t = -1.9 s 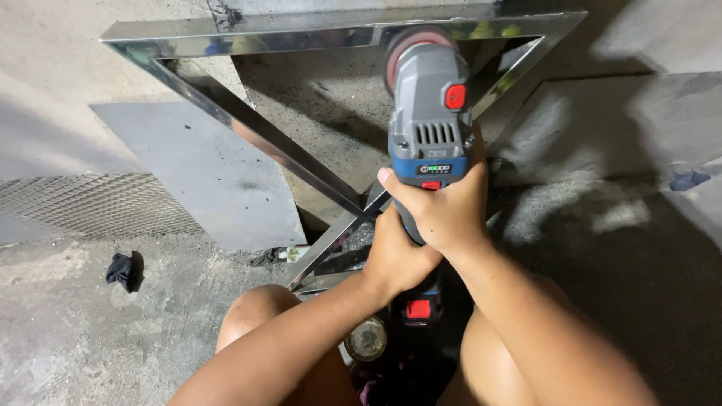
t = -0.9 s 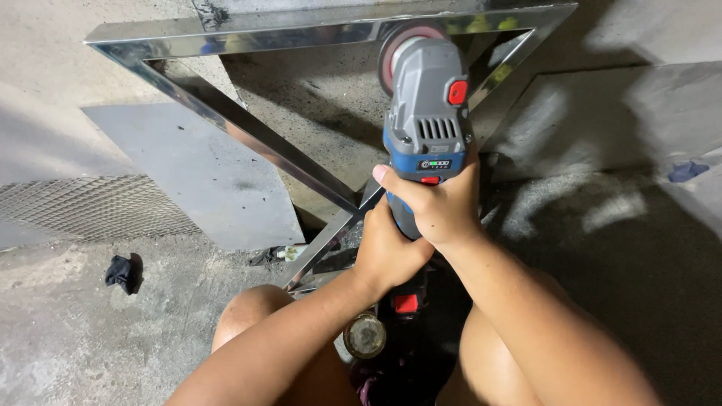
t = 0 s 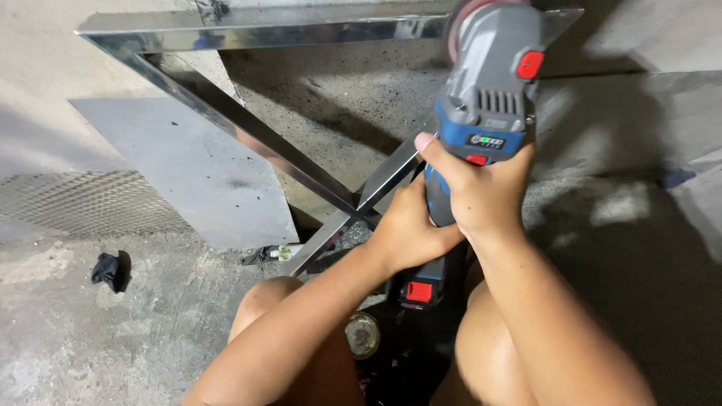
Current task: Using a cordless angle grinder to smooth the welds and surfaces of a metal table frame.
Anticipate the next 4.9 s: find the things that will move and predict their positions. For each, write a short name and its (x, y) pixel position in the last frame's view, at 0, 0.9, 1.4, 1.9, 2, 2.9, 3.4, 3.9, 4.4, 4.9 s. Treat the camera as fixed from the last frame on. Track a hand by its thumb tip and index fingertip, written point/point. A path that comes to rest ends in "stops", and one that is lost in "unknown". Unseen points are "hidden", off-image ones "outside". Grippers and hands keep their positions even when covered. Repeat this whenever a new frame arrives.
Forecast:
blue and gray cordless angle grinder: (476, 143) (505, 127) (506, 133) (484, 133) (477, 137) (485, 145) (459, 146) (467, 148) (493, 147) (474, 148)
left hand: (476, 223)/(450, 197) (510, 214)/(472, 184) (507, 216)/(471, 184) (474, 221)/(461, 183) (472, 219)/(463, 187) (498, 212)/(468, 192) (487, 200)/(460, 187) (497, 206)/(468, 186) (504, 213)/(479, 192) (498, 207)/(471, 190)
right hand: (431, 141)/(466, 109) (448, 134)/(489, 101) (463, 136)/(493, 101) (438, 136)/(483, 94) (432, 139)/(478, 94) (438, 147)/(485, 102) (408, 150)/(457, 92) (418, 155)/(464, 98) (437, 152)/(473, 113) (422, 155)/(460, 110)

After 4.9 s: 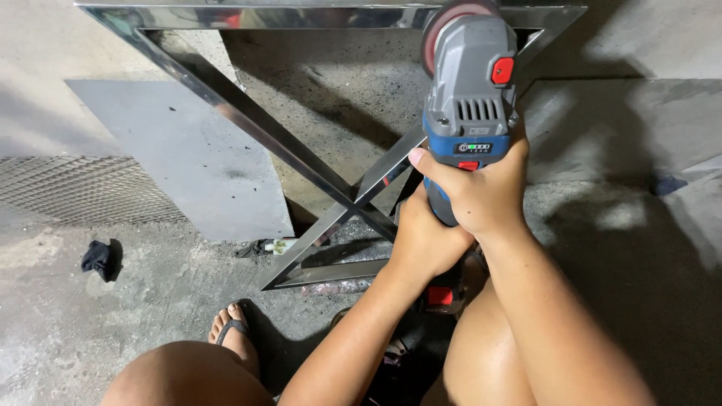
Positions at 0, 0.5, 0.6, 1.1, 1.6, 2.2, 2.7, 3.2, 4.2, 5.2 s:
blue and gray cordless angle grinder: (466, 150) (451, 150) (456, 151) (481, 152) (475, 150) (466, 146) (479, 143) (479, 143) (496, 130) (484, 132)
left hand: (489, 211)/(463, 192) (480, 205)/(457, 190) (483, 206)/(459, 191) (494, 217)/(472, 203) (492, 212)/(467, 197) (481, 213)/(454, 192) (473, 217)/(445, 192) (481, 218)/(453, 194) (477, 205)/(445, 166) (476, 202)/(439, 165)
right hand: (414, 155)/(453, 111) (401, 157)/(443, 104) (406, 157)/(444, 105) (426, 159)/(467, 112) (418, 155)/(457, 114) (410, 149)/(454, 106) (419, 141)/(465, 105) (416, 145)/(461, 103) (446, 129)/(485, 96) (421, 133)/(465, 92)

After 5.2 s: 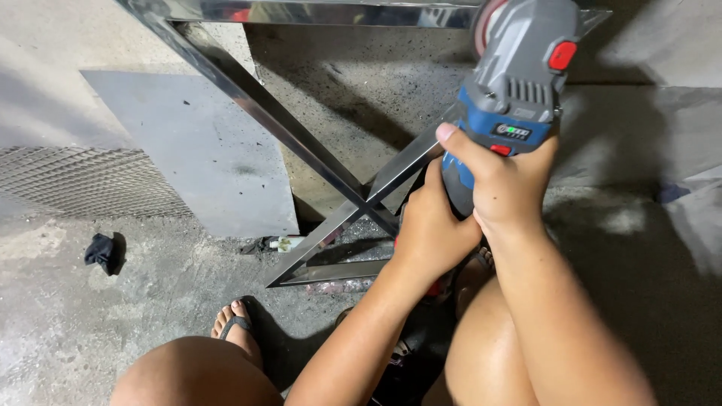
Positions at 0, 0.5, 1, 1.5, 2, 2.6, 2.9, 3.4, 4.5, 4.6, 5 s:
blue and gray cordless angle grinder: (501, 133) (501, 142) (502, 143) (465, 148) (471, 150) (462, 152) (468, 153) (468, 153) (451, 153) (449, 154) (469, 155)
left hand: (490, 203)/(452, 166) (502, 204)/(465, 177) (509, 207)/(469, 177) (486, 214)/(469, 183) (491, 218)/(475, 185) (488, 217)/(469, 183) (490, 220)/(471, 182) (490, 220)/(469, 182) (482, 215)/(457, 184) (482, 214)/(456, 183) (492, 221)/(468, 182)
right hand: (437, 133)/(483, 93) (440, 143)/(484, 99) (442, 145)/(482, 108) (424, 159)/(457, 103) (431, 159)/(467, 101) (423, 163)/(463, 100) (432, 163)/(468, 103) (430, 164)/(468, 102) (415, 164)/(451, 104) (413, 165)/(449, 107) (433, 166)/(466, 108)

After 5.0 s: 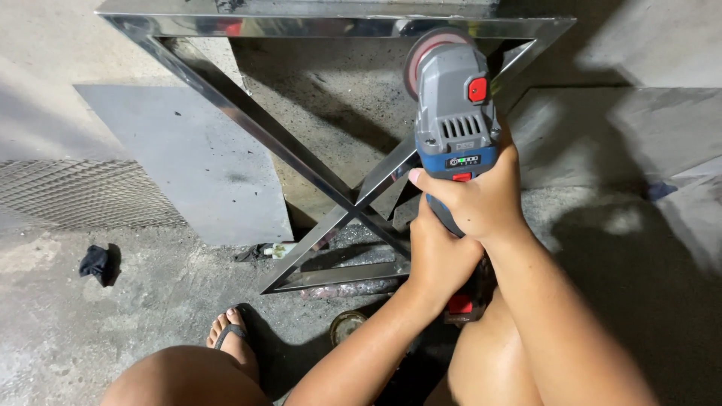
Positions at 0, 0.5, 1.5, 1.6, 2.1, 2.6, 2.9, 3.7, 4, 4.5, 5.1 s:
blue and gray cordless angle grinder: (457, 162) (479, 164) (489, 163) (488, 164) (498, 156) (502, 146) (517, 141) (507, 149) (510, 153) (481, 153) (433, 154)
left hand: (481, 226)/(457, 189) (498, 232)/(472, 191) (513, 218)/(469, 194) (511, 220)/(467, 195) (496, 224)/(453, 191) (505, 216)/(458, 181) (503, 221)/(463, 181) (509, 220)/(463, 188) (513, 221)/(464, 190) (501, 211)/(456, 179) (464, 214)/(438, 179)
right hand: (422, 174)/(452, 117) (444, 175)/(473, 124) (436, 172)/(468, 134) (435, 171)/(469, 132) (440, 160)/(482, 123) (442, 150)/(483, 114) (450, 142)/(493, 107) (447, 163)/(488, 124) (448, 159)/(490, 119) (418, 159)/(466, 110) (393, 168)/(433, 98)

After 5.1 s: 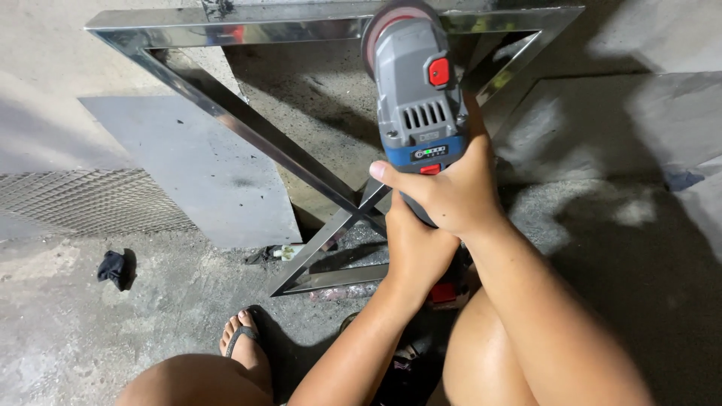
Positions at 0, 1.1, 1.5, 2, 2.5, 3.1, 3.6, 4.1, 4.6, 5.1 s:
blue and gray cordless angle grinder: (425, 155) (456, 159) (468, 146) (464, 140) (447, 158) (438, 158) (455, 153) (431, 165) (440, 161) (446, 166)
left hand: (461, 214)/(434, 179) (479, 222)/(451, 181) (470, 219)/(441, 178) (457, 214)/(428, 168) (473, 217)/(439, 178) (469, 217)/(436, 178) (469, 217)/(434, 180) (467, 219)/(436, 183) (469, 221)/(439, 183) (476, 223)/(446, 187)
right hand: (384, 170)/(421, 98) (415, 166)/(456, 104) (422, 148)/(465, 102) (418, 139)/(458, 102) (404, 167)/(444, 106) (396, 167)/(435, 108) (411, 160)/(450, 110) (396, 175)/(434, 113) (401, 171)/(439, 111) (407, 176)/(451, 107)

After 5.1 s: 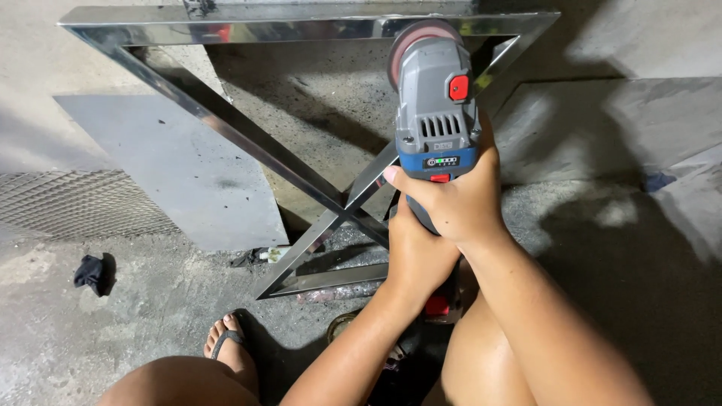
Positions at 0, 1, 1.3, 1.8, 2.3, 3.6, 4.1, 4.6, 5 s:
blue and gray cordless angle grinder: (437, 164) (470, 159) (481, 160) (475, 157) (477, 154) (511, 146) (501, 137) (497, 153) (498, 163)
left hand: (466, 220)/(436, 185) (486, 226)/(455, 194) (489, 229)/(458, 195) (484, 226)/(454, 189) (487, 212)/(434, 181) (490, 210)/(451, 174) (505, 201)/(452, 168) (482, 220)/(437, 180) (480, 222)/(442, 182)
right hand: (398, 173)/(441, 105) (430, 169)/(469, 117) (439, 167)/(475, 125) (433, 164)/(469, 119) (418, 154)/(460, 118) (452, 142)/(501, 114) (444, 136)/(495, 102) (440, 153)/(481, 122) (446, 155)/(493, 129)

